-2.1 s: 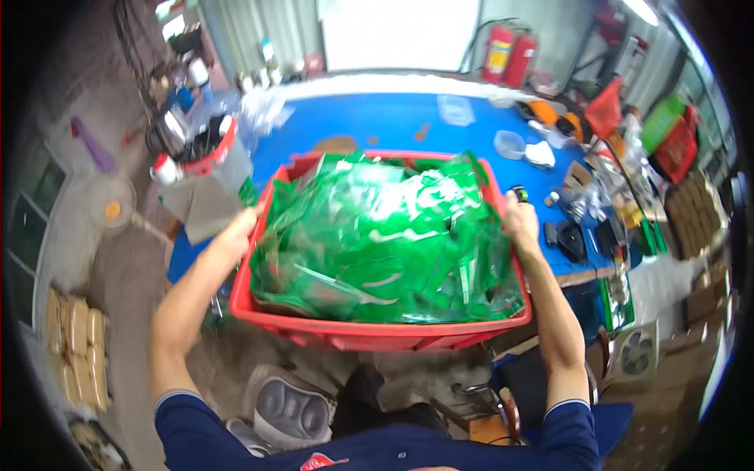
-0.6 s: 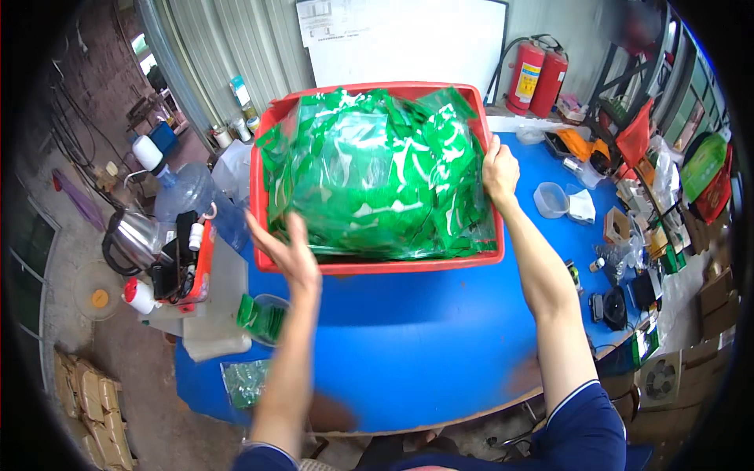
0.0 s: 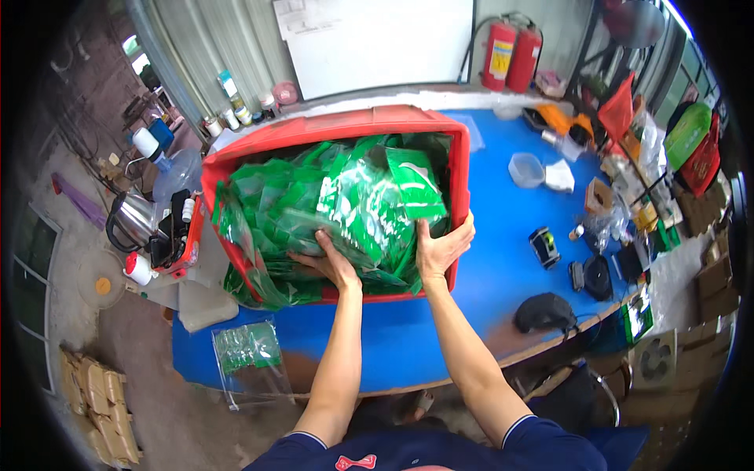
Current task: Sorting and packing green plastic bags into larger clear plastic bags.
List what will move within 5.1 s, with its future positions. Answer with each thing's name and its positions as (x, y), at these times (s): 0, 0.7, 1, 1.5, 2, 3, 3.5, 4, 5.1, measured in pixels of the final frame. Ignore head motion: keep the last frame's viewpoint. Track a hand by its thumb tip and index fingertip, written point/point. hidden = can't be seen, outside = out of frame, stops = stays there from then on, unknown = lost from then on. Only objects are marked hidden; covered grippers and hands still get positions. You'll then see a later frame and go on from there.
red plastic crate: (339, 194) (350, 168) (350, 135) stops
heap of green plastic bags: (336, 218) (355, 257) (370, 211) (359, 238) hidden (362, 256) (344, 255) (347, 262) (366, 285)
left hand: (318, 229)/(290, 251) (346, 253)/(341, 246) (313, 234)/(326, 221) unknown
right hand: (421, 212)/(471, 208) (422, 231)/(466, 232) (423, 214)/(442, 214) (372, 246)/(366, 245) (351, 301)/(351, 299) (360, 208)/(359, 204) (312, 210)/(316, 208) (357, 199)/(356, 201) (367, 295)/(378, 260)

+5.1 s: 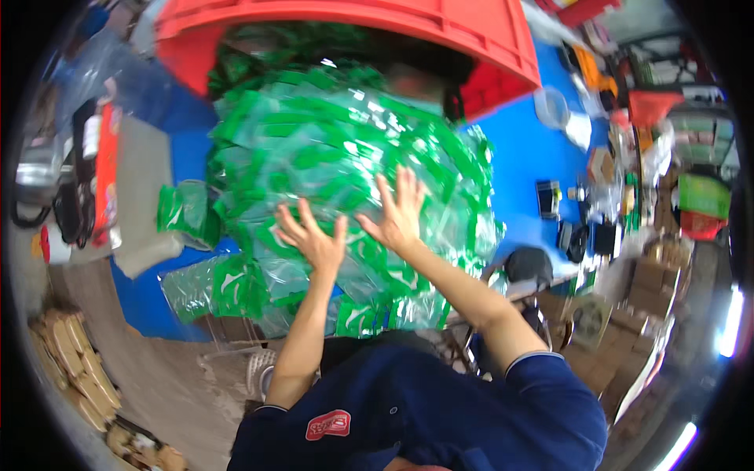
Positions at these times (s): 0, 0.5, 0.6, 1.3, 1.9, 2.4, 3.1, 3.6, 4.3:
heap of green plastic bags: (351, 194) (356, 192) (359, 191) (364, 210) (344, 209) (347, 192) stops
single green-edged clear bag: (497, 283) (497, 283) (497, 283) (482, 275) (490, 278) hidden hidden hidden hidden
small handful of green bags: (239, 286) (239, 286) (239, 286) (239, 286) (239, 286) (230, 288) (196, 324) (184, 321) (258, 295)
small handful of green bags: hidden hidden hidden hidden hidden hidden (261, 294) (250, 260) hidden
left hand: (344, 215)/(298, 196) (341, 241)/(290, 217) (336, 238)/(286, 215) (322, 262)/(274, 248) (353, 324)/(359, 308) (237, 304)/(209, 309) (203, 336)/(197, 326) (194, 336)/(183, 316) (259, 293)/(241, 268)
right hand: (356, 214)/(378, 172) (377, 244)/(408, 208) (373, 241)/(404, 204) (484, 281)/(487, 282) (490, 278)/(499, 271) (398, 296)/(410, 281) (253, 275)/(250, 271) (268, 275)/(279, 258) (297, 287)/(334, 266)

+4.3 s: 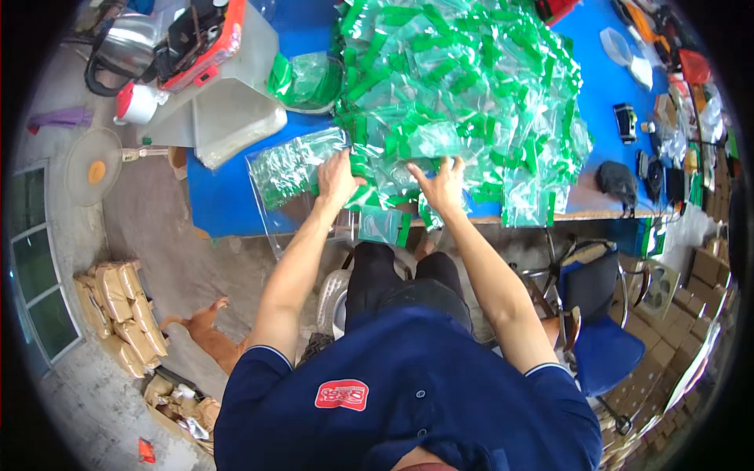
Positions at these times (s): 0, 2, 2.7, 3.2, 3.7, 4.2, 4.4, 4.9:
heap of green plastic bags: (459, 94) (468, 86) (459, 98) (443, 103) stops
large clear bag of green packets: (295, 179) (295, 179) (295, 179) (299, 183) (278, 193) (286, 191) (280, 198) (271, 174)
left hand: (364, 181)/(349, 152) (439, 137)/(404, 105) (442, 159)/(410, 128) (327, 187)/(316, 159) (316, 190)/(301, 164) (257, 244)/(261, 235) (247, 237)/(246, 233) (185, 181)/(188, 174)
right hand: (410, 170)/(448, 157) (468, 149)/(507, 133) (483, 176)/(524, 157) (371, 204)/(385, 172) (342, 196)/(350, 168) (356, 230)/(339, 217) (343, 214)/(338, 209) (284, 131)/(290, 124)

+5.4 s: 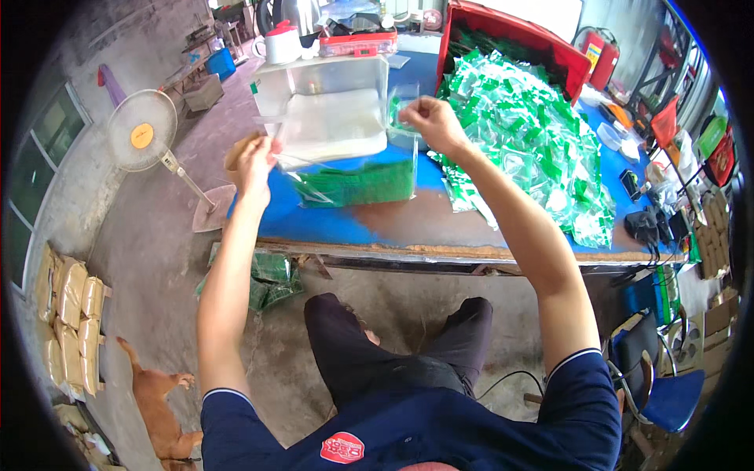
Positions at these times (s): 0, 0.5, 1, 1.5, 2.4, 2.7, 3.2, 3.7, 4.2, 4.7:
large clear bag of green packets: (351, 167) (331, 179) (341, 222) (341, 222) (341, 222) (341, 222) (341, 222) (342, 217) (324, 215) (325, 210)
left hand: (263, 137)/(269, 137) (236, 184)/(246, 178) (381, 341)/(383, 336) (385, 402)/(381, 406) (393, 352)/(394, 343) (414, 340)/(411, 324) (474, 343)/(494, 311) (368, 225)/(347, 198) (344, 226)/(332, 195) (346, 215)/(330, 187)
right hand: (403, 111)/(406, 117) (418, 162)/(411, 156) (485, 402)/(489, 403) (447, 443)/(452, 449) (473, 379)/(470, 379) (519, 312)/(514, 318) (459, 129)/(466, 136) (417, 108)/(450, 117) (412, 120)/(444, 111) (419, 115)/(432, 110)

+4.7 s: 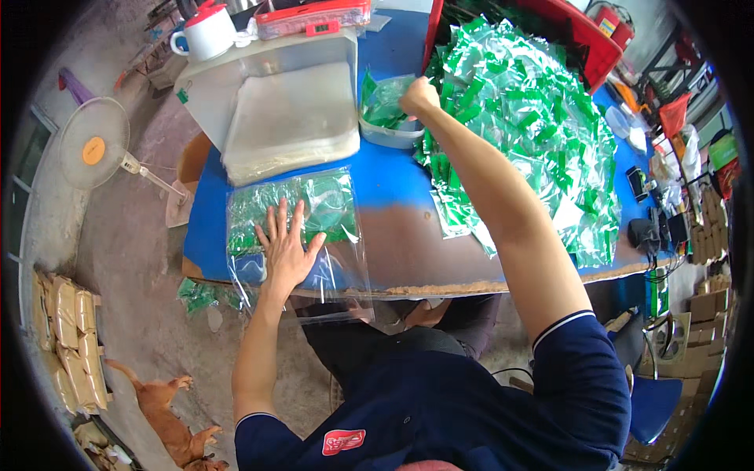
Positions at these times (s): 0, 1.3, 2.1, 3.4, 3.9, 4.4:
large clear bag of green packets: (297, 233) (278, 236) stops
thick stack of green bags: (392, 104) (410, 222) (412, 234) (406, 227) (406, 222) (402, 235)
thin bunch of green bags: (369, 92) (369, 92) (369, 92) (423, 77) hidden hidden
left hand: (322, 233)/(300, 200) (406, 259)/(388, 207) (404, 264)/(402, 236) (403, 257)/(384, 211) (389, 249)/(395, 224) (397, 256)/(382, 213)
right hand: (404, 96)/(419, 87) (431, 201)/(431, 214) (368, 169)/(387, 169) (458, 76)/(445, 80) (405, 227)/(437, 191) (403, 269)/(417, 208)

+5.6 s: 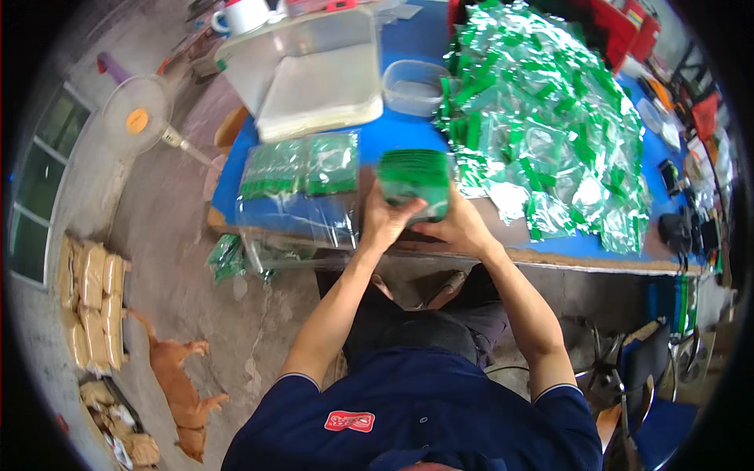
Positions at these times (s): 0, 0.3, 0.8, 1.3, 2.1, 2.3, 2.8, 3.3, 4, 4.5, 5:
thick stack of green bags: (415, 184) (406, 191) (392, 212) (387, 214) (390, 213) (391, 213) (394, 213) (391, 211) (393, 211) (399, 209) (395, 230)
left hand: (420, 202)/(403, 177) (369, 188)/(406, 183) (390, 209)/(415, 211) (378, 209)/(403, 209) (376, 211)/(403, 208) (379, 211)/(405, 207) (378, 210)/(404, 206) (374, 212)/(402, 205) (369, 215)/(398, 209) (373, 214)/(402, 209) (393, 254)/(400, 235)
right hand: (414, 227)/(433, 185) (413, 252)/(436, 187) (432, 249)/(441, 228) (438, 245)/(436, 229) (434, 251)/(427, 235) (428, 252)/(430, 235) (434, 256)/(421, 239) (419, 253)/(431, 238) (403, 262)/(421, 246) (400, 283)/(406, 252) (434, 243)/(446, 214)

